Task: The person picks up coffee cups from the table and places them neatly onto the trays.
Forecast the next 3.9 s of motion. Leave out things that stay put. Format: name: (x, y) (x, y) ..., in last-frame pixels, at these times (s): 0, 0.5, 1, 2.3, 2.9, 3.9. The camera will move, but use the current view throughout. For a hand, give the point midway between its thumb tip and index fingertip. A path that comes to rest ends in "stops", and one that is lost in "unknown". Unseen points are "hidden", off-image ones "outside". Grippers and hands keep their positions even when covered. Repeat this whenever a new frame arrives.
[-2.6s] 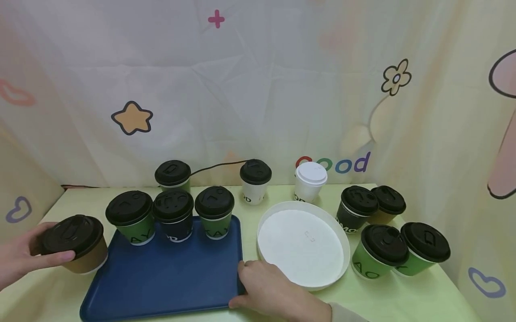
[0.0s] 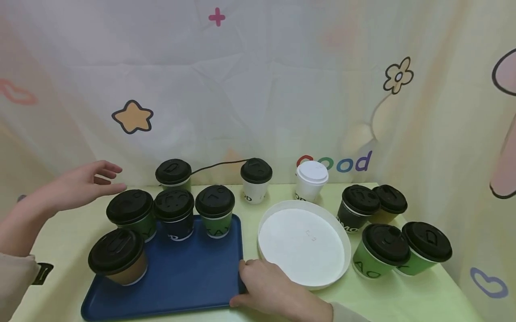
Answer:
green coffee cup with black lid: (174, 175) (174, 175) (175, 176) (166, 180) (158, 177) (107, 185)
left hand: (135, 177) (164, 171) (179, 169) (181, 174) (169, 168) (118, 170)

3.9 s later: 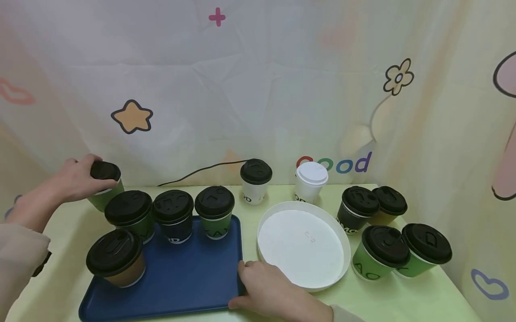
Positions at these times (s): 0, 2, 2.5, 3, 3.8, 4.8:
green coffee cup with black lid: (106, 185) hidden (58, 300) (128, 291) (177, 257) (171, 254)
right hand: (237, 280) (238, 282) (239, 282) (238, 281) (238, 281) (242, 251)

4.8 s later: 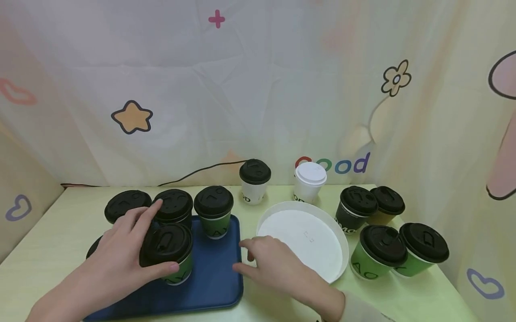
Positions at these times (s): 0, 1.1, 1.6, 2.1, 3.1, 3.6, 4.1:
white coffee cup with black lid: (255, 182) (255, 182) (255, 182) (253, 182) (251, 184) (256, 187) (253, 193)
right hand: (241, 251) (263, 187) (264, 180) (260, 175) (253, 174) (258, 177) (257, 184)

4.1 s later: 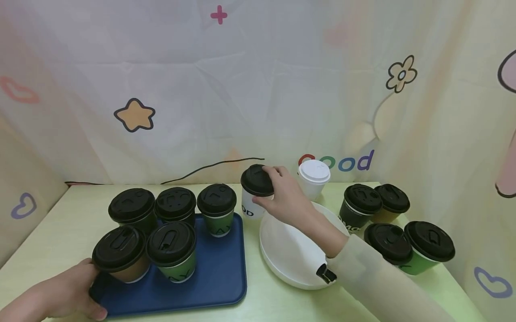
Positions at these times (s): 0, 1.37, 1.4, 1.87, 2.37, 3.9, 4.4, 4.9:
brown coffee cup with black lid: (122, 254) (122, 254) (122, 254) (122, 254) (122, 254) (117, 251) (104, 242) (94, 235)
green coffee cup with black lid: (173, 251) (173, 251) (173, 251) (173, 251) (173, 251) (167, 248) (153, 240) (143, 233)
white coffee cup with black lid: (256, 191) (236, 241) (234, 245) (223, 251) (220, 248) (214, 245) (199, 237) (187, 230)
blue rectangular tray: (201, 267) (201, 267) (201, 267) (201, 267) (201, 267) (164, 285) (151, 276) (141, 268)
right hand: (260, 182) (239, 231) (238, 233) (226, 240) (228, 235) (236, 276) (222, 267) (212, 260)

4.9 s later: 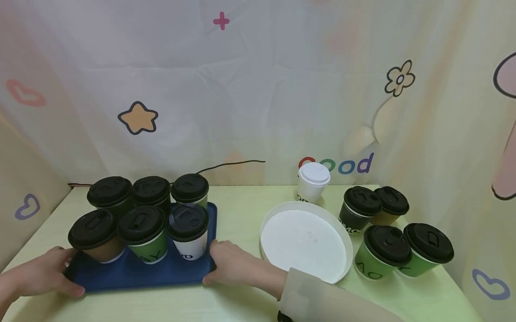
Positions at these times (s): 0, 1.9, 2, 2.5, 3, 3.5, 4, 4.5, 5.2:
white round tray: (306, 245) (306, 245) (306, 245) (305, 243) (297, 243) (287, 245) (282, 245) stops
right hand: (213, 261) (271, 247) (276, 250) (285, 271) (283, 273) (273, 277) (269, 280) (264, 276) (320, 258)

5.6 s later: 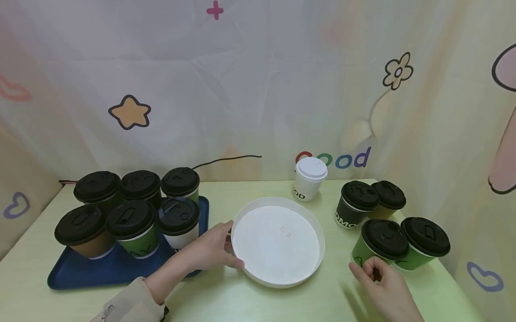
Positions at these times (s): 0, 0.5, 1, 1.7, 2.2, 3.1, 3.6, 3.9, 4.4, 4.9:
green coffee cup with black lid: (380, 245) (380, 245) (380, 245) (373, 245) (358, 240) (300, 226) (271, 230) (261, 225) (248, 218) (248, 218)
right hand: (352, 263) (370, 263) (378, 252) (363, 240) (349, 239) (297, 227) (272, 231) (264, 228) (253, 220) (252, 219)

